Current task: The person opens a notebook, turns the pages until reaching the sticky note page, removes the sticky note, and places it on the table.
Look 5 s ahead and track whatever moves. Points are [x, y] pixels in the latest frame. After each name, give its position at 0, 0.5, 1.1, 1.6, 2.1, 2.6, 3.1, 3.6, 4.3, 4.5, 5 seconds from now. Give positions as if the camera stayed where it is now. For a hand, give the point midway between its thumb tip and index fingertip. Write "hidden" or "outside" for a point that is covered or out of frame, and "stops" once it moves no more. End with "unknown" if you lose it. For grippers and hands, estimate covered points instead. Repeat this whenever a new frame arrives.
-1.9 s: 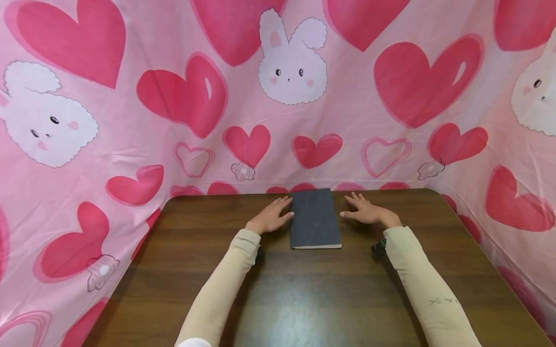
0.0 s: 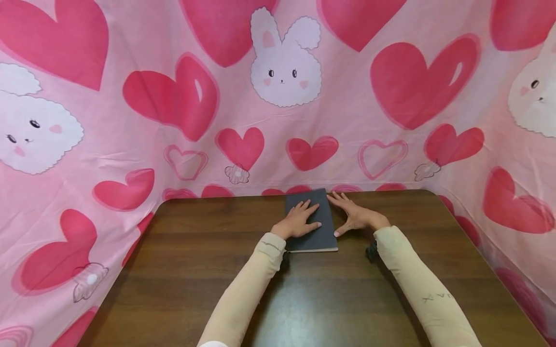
dark gray notebook with white pages: [310, 221] [310, 220] [308, 221] [302, 222] [294, 221] [289, 223] stops
left hand: [321, 216] [323, 204] [313, 196] [293, 191] [260, 201] [274, 220] [280, 221] [280, 222] [292, 226] [301, 233] [307, 252]
right hand: [332, 215] [325, 204] [317, 202] unknown

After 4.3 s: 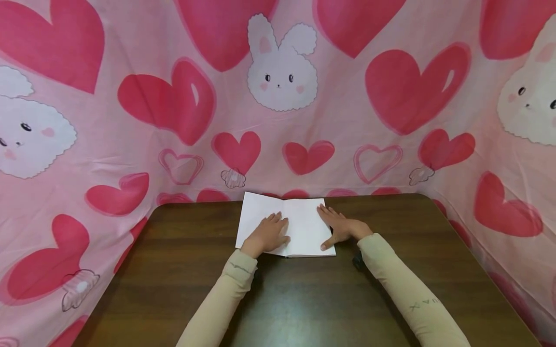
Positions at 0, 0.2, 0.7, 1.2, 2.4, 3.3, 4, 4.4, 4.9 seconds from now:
left hand: [288, 230] [298, 237] [303, 256] [302, 255] [286, 249] [269, 231] [237, 248] [239, 255] [239, 257]

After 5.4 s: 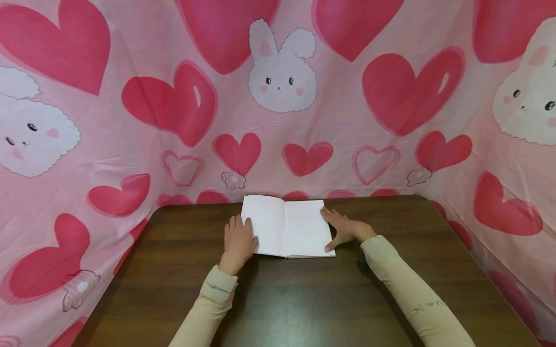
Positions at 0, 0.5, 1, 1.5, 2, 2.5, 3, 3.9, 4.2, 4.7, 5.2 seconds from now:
left hand: [250, 233] [280, 221] [284, 226] unknown

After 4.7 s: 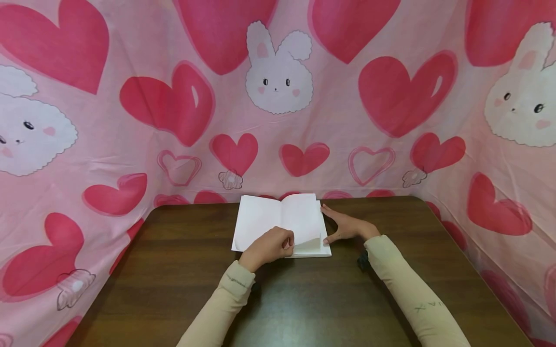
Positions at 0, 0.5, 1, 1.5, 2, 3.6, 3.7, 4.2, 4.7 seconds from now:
left hand: [290, 249] [284, 241] [276, 227] [264, 230] [244, 239] [232, 254] [232, 254] [251, 231] [280, 220]

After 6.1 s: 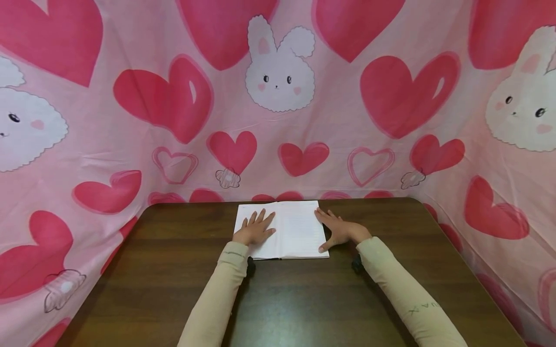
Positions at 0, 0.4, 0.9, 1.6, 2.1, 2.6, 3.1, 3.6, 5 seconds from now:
left hand: [274, 223] [273, 223] [283, 233] [294, 258] [294, 255] [288, 254] [281, 248] [276, 235] [230, 251]

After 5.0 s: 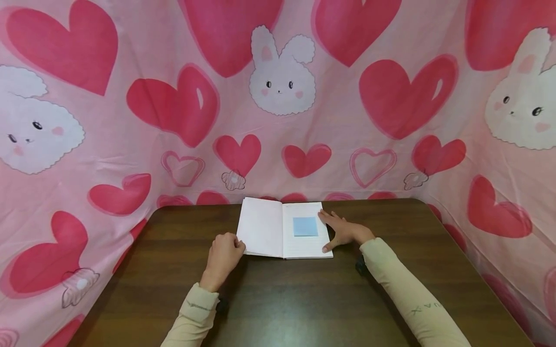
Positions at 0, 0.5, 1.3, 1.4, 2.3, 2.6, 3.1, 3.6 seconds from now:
left hand: [235, 250] [235, 256] [238, 255] [244, 247] [285, 220] [283, 220] [278, 224] unknown

